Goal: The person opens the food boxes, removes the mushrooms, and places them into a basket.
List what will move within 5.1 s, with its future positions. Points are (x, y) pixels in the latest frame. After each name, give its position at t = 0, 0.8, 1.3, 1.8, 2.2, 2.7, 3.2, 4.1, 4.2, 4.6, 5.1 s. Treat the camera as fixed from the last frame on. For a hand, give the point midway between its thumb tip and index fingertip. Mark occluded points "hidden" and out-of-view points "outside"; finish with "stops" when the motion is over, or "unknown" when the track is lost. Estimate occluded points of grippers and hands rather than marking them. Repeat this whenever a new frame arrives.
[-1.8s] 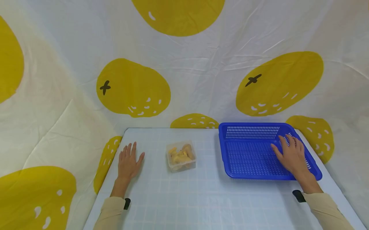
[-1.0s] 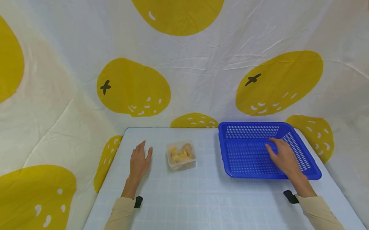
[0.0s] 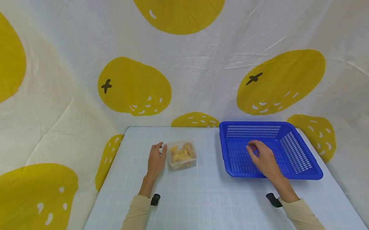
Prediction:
left hand: (163, 145) (167, 146) (168, 148) (171, 149) (176, 153) (178, 160) stops
right hand: (249, 148) (229, 153) (212, 158) (198, 164) (196, 164) (194, 166) (190, 167) (187, 166) (187, 166) (187, 163) (192, 156)

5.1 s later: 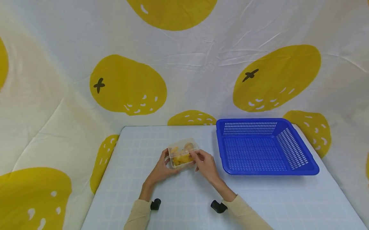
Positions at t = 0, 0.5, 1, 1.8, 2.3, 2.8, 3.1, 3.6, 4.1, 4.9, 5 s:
left hand: (174, 160) (174, 160) (169, 153) stops
right hand: (189, 155) (191, 144) (190, 139) (188, 132) (188, 125) (187, 126) (188, 128) (190, 132) (188, 137) (179, 158) (178, 160)

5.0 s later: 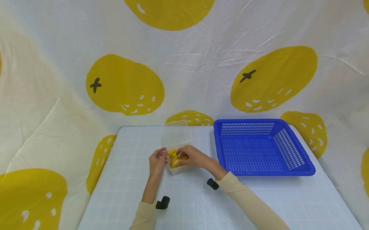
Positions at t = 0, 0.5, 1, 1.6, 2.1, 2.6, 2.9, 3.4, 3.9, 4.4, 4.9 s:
large tan mushroom with thick stem: (178, 162) (181, 157) (190, 149) (210, 140) (225, 139) (229, 141) (228, 145) (229, 149) stops
right hand: (176, 161) (177, 157) (188, 149) (209, 139) (225, 136) (230, 140) (229, 145) (231, 147) (231, 142) (221, 140) (208, 139)

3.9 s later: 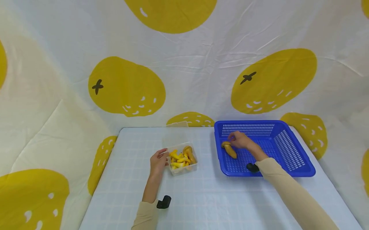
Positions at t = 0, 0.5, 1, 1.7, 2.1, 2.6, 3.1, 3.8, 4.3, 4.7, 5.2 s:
large tan mushroom with thick stem: (190, 153) (190, 153) (190, 153) (190, 153) (190, 153) (188, 153) (188, 155) (194, 147) (209, 142) (222, 139) (233, 140)
right hand: (231, 143) (222, 141) (209, 140) (189, 148) (186, 150) (185, 150) (183, 150) (194, 139) (210, 135) (224, 133) (236, 134)

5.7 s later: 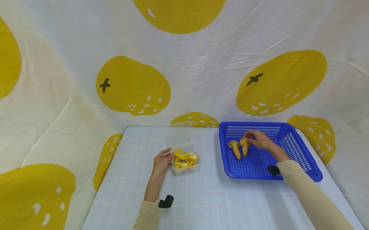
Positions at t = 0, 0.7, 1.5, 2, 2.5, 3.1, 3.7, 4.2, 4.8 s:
small yellow trumpet-shaped mushroom: (192, 157) (192, 157) (192, 157) (192, 157) (192, 157) (192, 157) (189, 157) (192, 155) (204, 150)
right hand: (246, 140) (244, 142) (228, 140) (216, 141) (199, 145) (186, 155) (185, 159) (188, 151) (203, 144)

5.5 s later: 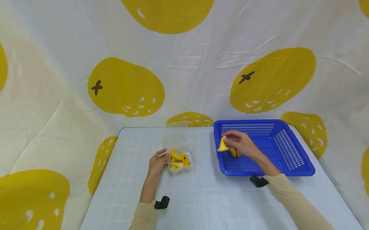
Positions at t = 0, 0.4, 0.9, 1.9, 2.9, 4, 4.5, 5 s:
small yellow trumpet-shaped mushroom: (223, 145) (231, 150) (231, 162) (228, 164) stops
small yellow trumpet-shaped mushroom: (176, 164) (176, 164) (176, 164) (176, 164) (176, 164) (175, 164) (177, 161) (180, 154)
right hand: (224, 140) (233, 145) (230, 157) (223, 148) (194, 145) (173, 164) (175, 162) (181, 155)

